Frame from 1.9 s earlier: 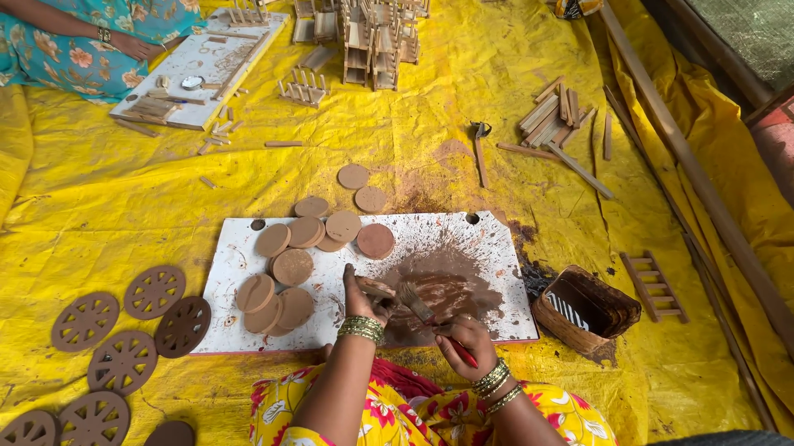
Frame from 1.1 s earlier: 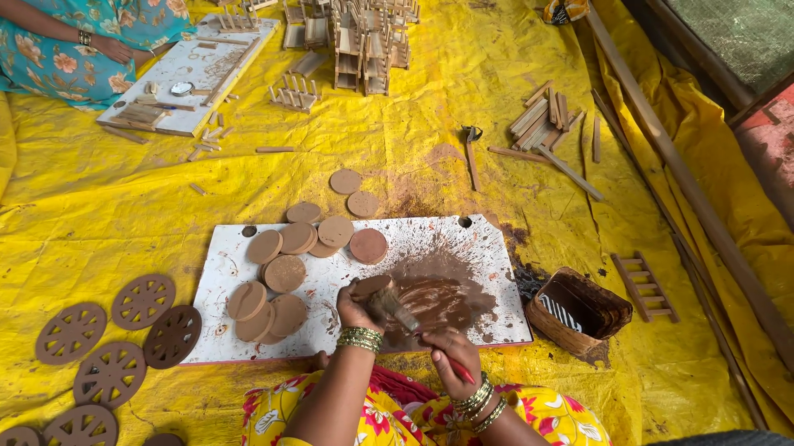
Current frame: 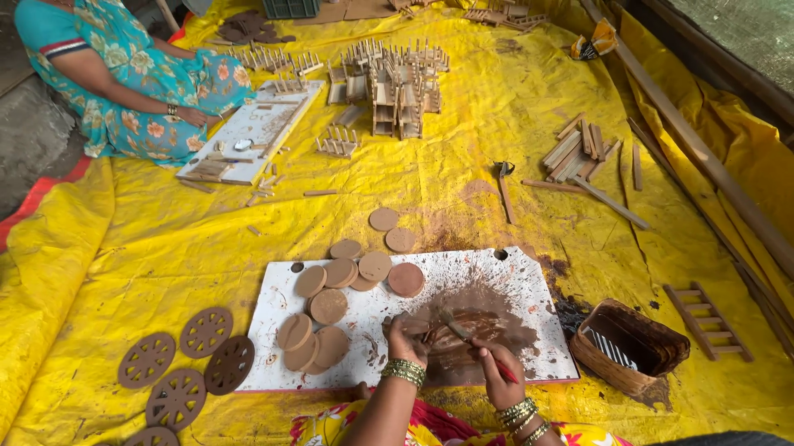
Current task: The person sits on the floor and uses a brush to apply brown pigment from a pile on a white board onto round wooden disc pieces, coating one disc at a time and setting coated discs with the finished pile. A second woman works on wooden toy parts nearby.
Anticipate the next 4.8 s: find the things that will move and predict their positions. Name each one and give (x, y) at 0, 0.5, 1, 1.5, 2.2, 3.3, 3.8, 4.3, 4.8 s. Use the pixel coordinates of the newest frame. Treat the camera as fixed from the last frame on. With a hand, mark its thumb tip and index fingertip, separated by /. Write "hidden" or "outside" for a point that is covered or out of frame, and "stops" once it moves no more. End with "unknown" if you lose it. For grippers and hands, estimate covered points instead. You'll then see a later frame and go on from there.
red-handled paintbrush: (475, 343) (456, 361) (464, 362) (463, 364) (464, 356) (472, 351) (479, 351) stops
left hand: (400, 300)/(408, 305) (400, 299)/(414, 301) (385, 299)/(396, 304) (381, 305)/(391, 305) (396, 293)/(409, 307) (387, 296)/(402, 306) (389, 299)/(411, 305) (383, 309)/(410, 312) (386, 304)/(405, 309)
right hand: (480, 345)/(471, 337) (463, 373)/(456, 363) (468, 371)/(461, 357) (473, 376)/(463, 364) (468, 362)/(461, 350) (476, 358)/(469, 350) (484, 360)/(476, 350) stops

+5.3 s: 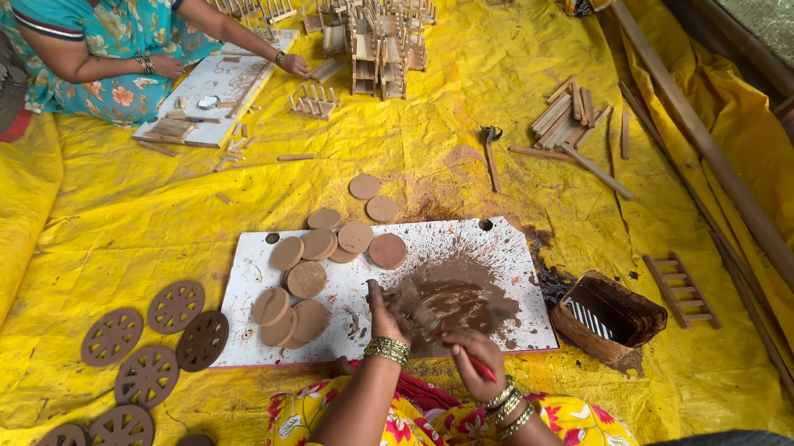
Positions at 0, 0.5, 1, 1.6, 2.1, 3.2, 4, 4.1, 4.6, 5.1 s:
red-handled paintbrush: (445, 334) (447, 329) (448, 327) (459, 324) (467, 319) (485, 311) (473, 321) (480, 315) (465, 327) (456, 332)
round wooden disc: (391, 297) (384, 297) (386, 299) (389, 294) (394, 299) (409, 299) (397, 293) (401, 295) (399, 294) (393, 294)
left hand: (367, 274)/(382, 282) (380, 278)/(394, 277) (362, 280)/(388, 284) (358, 280)/(401, 282) (374, 272)/(394, 283) (392, 281)/(405, 276) (391, 271)/(392, 266) (400, 275)/(398, 268) (390, 271)/(388, 269) (382, 271)/(380, 271)
right hand: (458, 336)/(450, 332) (456, 339)/(446, 328) (457, 334)/(448, 327) (468, 328)/(457, 317) (480, 323)/(469, 312) (496, 318)/(486, 309) (488, 324)/(476, 317) (494, 325)/(481, 318) (476, 333)/(465, 330) (469, 336)/(457, 332)

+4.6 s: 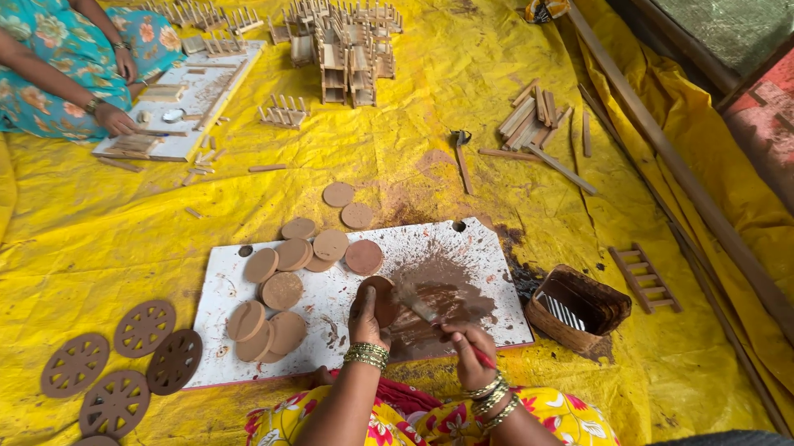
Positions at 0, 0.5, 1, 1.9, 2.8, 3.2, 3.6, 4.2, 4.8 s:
red-handled paintbrush: (444, 327) (436, 333) (455, 312) (447, 344) (430, 330) (444, 320) (448, 310) (436, 324) (444, 323)
round wooden disc: (378, 300) (372, 300) (371, 287) (377, 283) (372, 289) (378, 285) (379, 283) (369, 282) (375, 297)
right hand: (455, 333)/(444, 331) (449, 336)/(437, 333) (450, 300)/(450, 296) (453, 324)/(443, 322) (443, 336)/(430, 325) (449, 328)/(436, 315) (461, 315)/(446, 303) (454, 325)/(440, 312) (465, 326)/(449, 319)

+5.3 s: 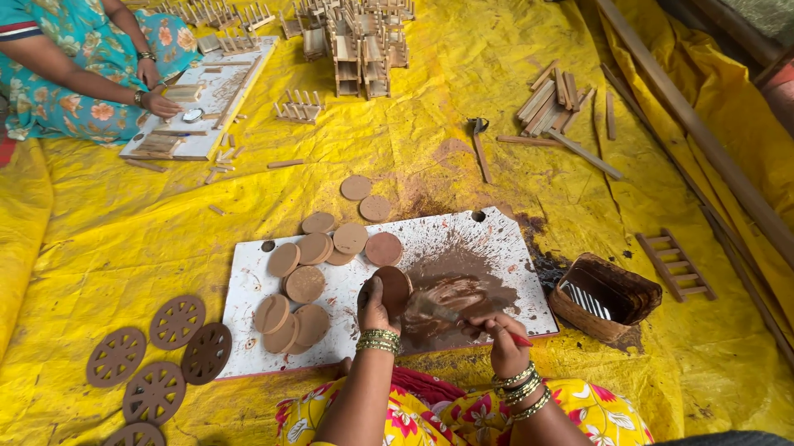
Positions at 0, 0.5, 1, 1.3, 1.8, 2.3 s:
red-handled paintbrush: (471, 323) (490, 306) (488, 310) (487, 309) (472, 320) (469, 318)
round wooden disc: (391, 291) (406, 303) (410, 311) (412, 311) (399, 300) (398, 298)
left hand: (380, 271)/(378, 269) (400, 280)/(396, 274) (404, 284)/(398, 276) (407, 283)/(402, 275) (389, 275)/(383, 275) (389, 274)/(385, 272)
right hand: (489, 314)/(470, 313) (511, 301)/(492, 305) (511, 305)/(495, 312) (508, 305)/(492, 312) (491, 311)/(474, 320) (491, 314)/(475, 318)

